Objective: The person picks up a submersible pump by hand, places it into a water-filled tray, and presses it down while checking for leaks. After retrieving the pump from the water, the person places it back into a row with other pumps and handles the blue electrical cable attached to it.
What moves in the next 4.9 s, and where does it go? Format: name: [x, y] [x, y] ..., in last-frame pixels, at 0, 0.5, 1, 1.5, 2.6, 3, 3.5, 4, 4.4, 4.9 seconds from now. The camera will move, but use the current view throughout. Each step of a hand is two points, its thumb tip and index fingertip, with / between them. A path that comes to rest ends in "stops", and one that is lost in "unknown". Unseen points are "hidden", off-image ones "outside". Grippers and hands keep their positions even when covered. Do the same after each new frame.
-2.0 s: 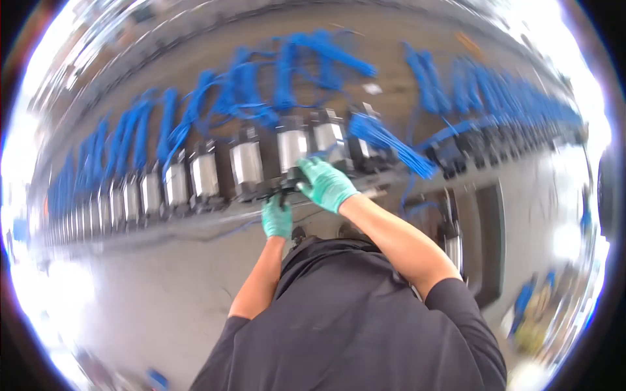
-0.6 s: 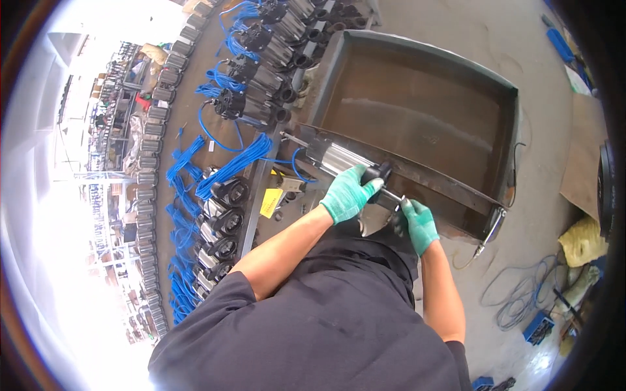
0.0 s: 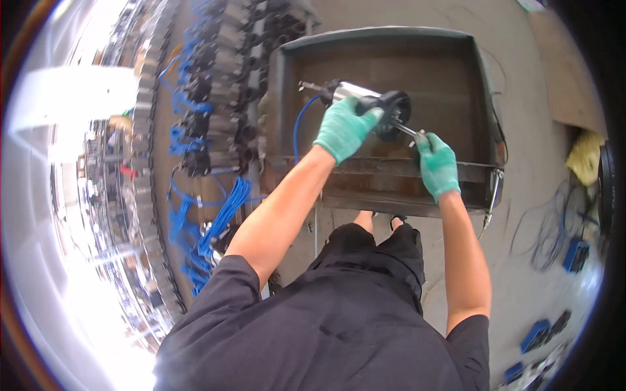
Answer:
steel and black submersible pump: [367, 104] [378, 117] [376, 127] [373, 127] [376, 127] [374, 126] [366, 122] [337, 189] [346, 189] [350, 191]
metal T-handle rod with air valve: [409, 132] [408, 142] [398, 152] [396, 152] [397, 153] [397, 151] [403, 139] [407, 184] [414, 195] [423, 192]
metal T-handle rod: [310, 86] hidden hidden hidden hidden hidden [306, 116] [281, 191] [290, 186] [310, 179]
left hand: [380, 112]/[371, 111] [381, 123]/[375, 120] [377, 133]/[370, 130] [375, 133]/[367, 132] [378, 135]/[370, 133] [377, 133]/[369, 129] [369, 128]/[363, 127] [387, 184]/[374, 184] [386, 198]/[375, 189] [297, 188]/[297, 175]
right hand: [420, 134]/[420, 142] [445, 128]/[450, 139] [445, 127]/[448, 139] [444, 129]/[447, 139] [445, 129]/[448, 140] [444, 127]/[448, 139] [414, 147]/[414, 137] [417, 182]/[410, 180] [421, 190]/[414, 189] [429, 183]/[429, 193]

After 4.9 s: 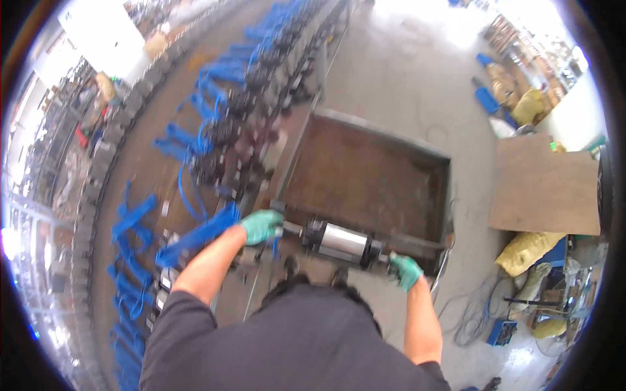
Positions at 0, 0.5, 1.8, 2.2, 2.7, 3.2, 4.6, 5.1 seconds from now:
steel and black submersible pump: [342, 242] [342, 242] [342, 242] [342, 242] [342, 242] [342, 242] [391, 249] [391, 250]
metal T-handle rod with air valve: [385, 259] [388, 258] [400, 256] [398, 258] [401, 258] hidden hidden hidden
metal T-handle rod: [291, 228] [291, 226] [292, 227] [290, 226] [274, 209] stops
left hand: [281, 232]/[282, 220] [285, 219]/[285, 215] [289, 217]/[287, 220] [282, 219]/[281, 226] [268, 198]/[268, 212] [281, 249]/[271, 253] [363, 248]/[353, 249] [360, 246]/[351, 249]
right hand: [392, 252]/[390, 260] [392, 256]/[391, 250] [401, 257]/[398, 252] [392, 270]/[387, 263] [395, 259]/[394, 252] [441, 274]/[444, 270] [401, 259]/[401, 254] [403, 258]/[403, 251]

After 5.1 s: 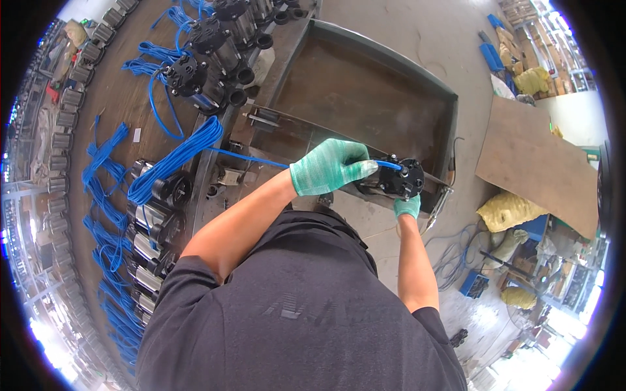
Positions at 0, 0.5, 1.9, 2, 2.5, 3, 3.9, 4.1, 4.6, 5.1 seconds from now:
steel and black submersible pump: [396, 179] [376, 170] [340, 155] [339, 156] [331, 157] [199, 152] [169, 144] stops
bundled blue cable: [176, 159] [176, 159] [176, 159] [173, 166] [157, 159] [35, 213] [94, 131] [106, 131] [113, 133] [113, 133]
steel and black submersible pump: [199, 84] [199, 84] [199, 84] [199, 84] [199, 84] [199, 84] [199, 84] [199, 84] [194, 77] [237, 121]
left hand: [377, 168]/[363, 171] [319, 117]/[314, 133] [235, 153]/[231, 145] [212, 154]/[203, 143] [153, 173]/[150, 149] [55, 226]/[39, 227] [84, 141]/[90, 121] [127, 127]/[128, 118] [165, 55]/[186, 57] [231, 67]/[250, 99]
right hand: [400, 190]/[400, 183] [403, 182]/[404, 173] [384, 169]/[377, 149] [382, 167]/[374, 149] [375, 169]/[370, 162] [232, 146]/[235, 140] [296, 128]/[302, 129] [369, 165]/[366, 169] [380, 207]/[375, 209] [339, 176]/[340, 162]

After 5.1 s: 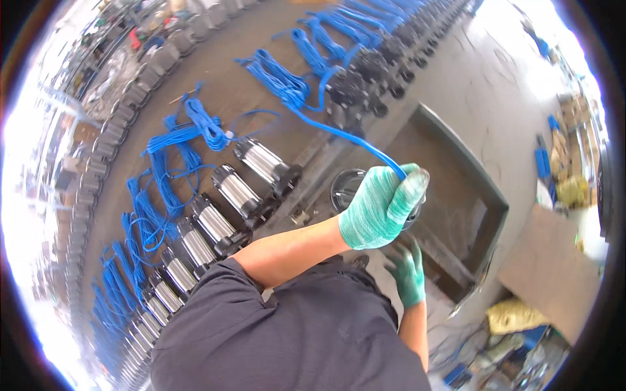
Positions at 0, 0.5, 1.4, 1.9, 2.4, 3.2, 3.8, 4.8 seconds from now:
steel and black submersible pump: [374, 195] [411, 242] [387, 225] [389, 226] [389, 227] [387, 226] [397, 232] [408, 230]
metal T-handle rod with air valve: hidden hidden hidden [455, 282] [440, 269] [446, 274] [441, 268] [437, 265]
left hand: [421, 173]/[411, 196] [386, 194]/[384, 206] [377, 230]/[367, 204] [378, 230]/[369, 204] [380, 229]/[373, 206] [378, 229]/[373, 209] [384, 234]/[372, 206] [391, 234]/[378, 209]
right hand: [408, 254]/[409, 241] [442, 265]/[446, 256] [447, 302]/[455, 305] [446, 285]/[446, 281] [429, 262]/[428, 259] [440, 265]/[427, 266] [434, 262]/[429, 260] [441, 258]/[436, 260]

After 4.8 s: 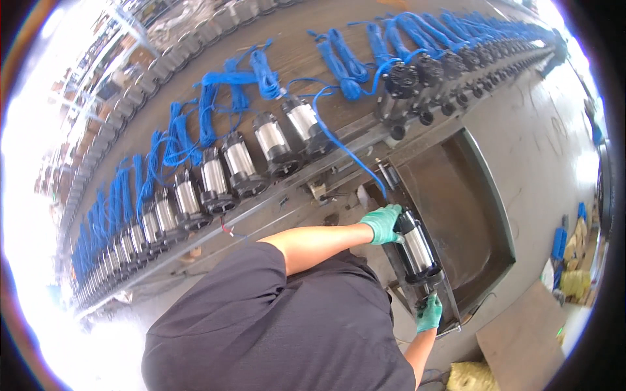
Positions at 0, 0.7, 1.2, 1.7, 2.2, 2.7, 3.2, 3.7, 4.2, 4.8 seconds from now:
steel and black submersible pump: [416, 246] [404, 240] [401, 238] [401, 237] [400, 236] [401, 236] [403, 238] [409, 250] stops
metal T-handle rod: [385, 174] [385, 174] [385, 174] [385, 174] [385, 174] [385, 174] [385, 174] [385, 174] [381, 174] [388, 192]
metal air chuck with hose: [449, 331] [449, 331] [437, 330] [442, 333] [415, 314] [415, 311] [429, 331] [435, 339] [444, 333] [444, 333]
left hand: [400, 240]/[398, 211] [387, 230]/[391, 207] [390, 226]/[390, 201] [391, 225]/[389, 199] [391, 225]/[388, 197] [390, 222]/[387, 196] [392, 226]/[389, 201] [396, 226]/[390, 205] [374, 155]/[374, 158] [378, 182]/[377, 180]
right hand: [434, 289]/[428, 289] [423, 285]/[416, 288] [425, 329]/[426, 337] [450, 318]/[449, 319] [427, 297]/[425, 294] [428, 295]/[425, 293] [438, 319]/[443, 317] [451, 328]/[452, 332] [446, 257]/[451, 257] [448, 262]/[451, 261]

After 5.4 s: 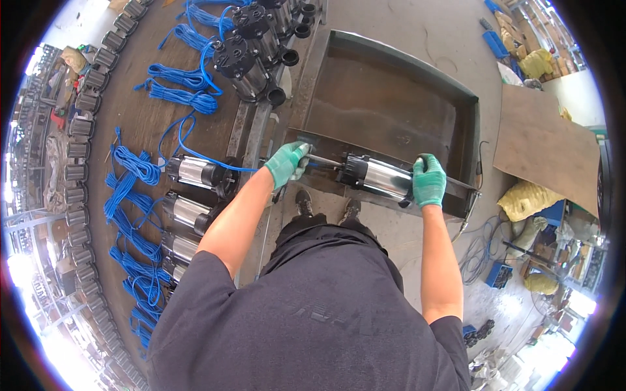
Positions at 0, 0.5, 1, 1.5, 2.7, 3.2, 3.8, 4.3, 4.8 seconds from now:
left hand: [309, 145]/[310, 150] [316, 163]/[320, 150] [312, 165]/[314, 144] [318, 160]/[320, 152] [314, 162]/[308, 154] [313, 157]/[313, 144] [317, 163]/[314, 156] [315, 169]/[304, 161] [316, 160]/[312, 164]

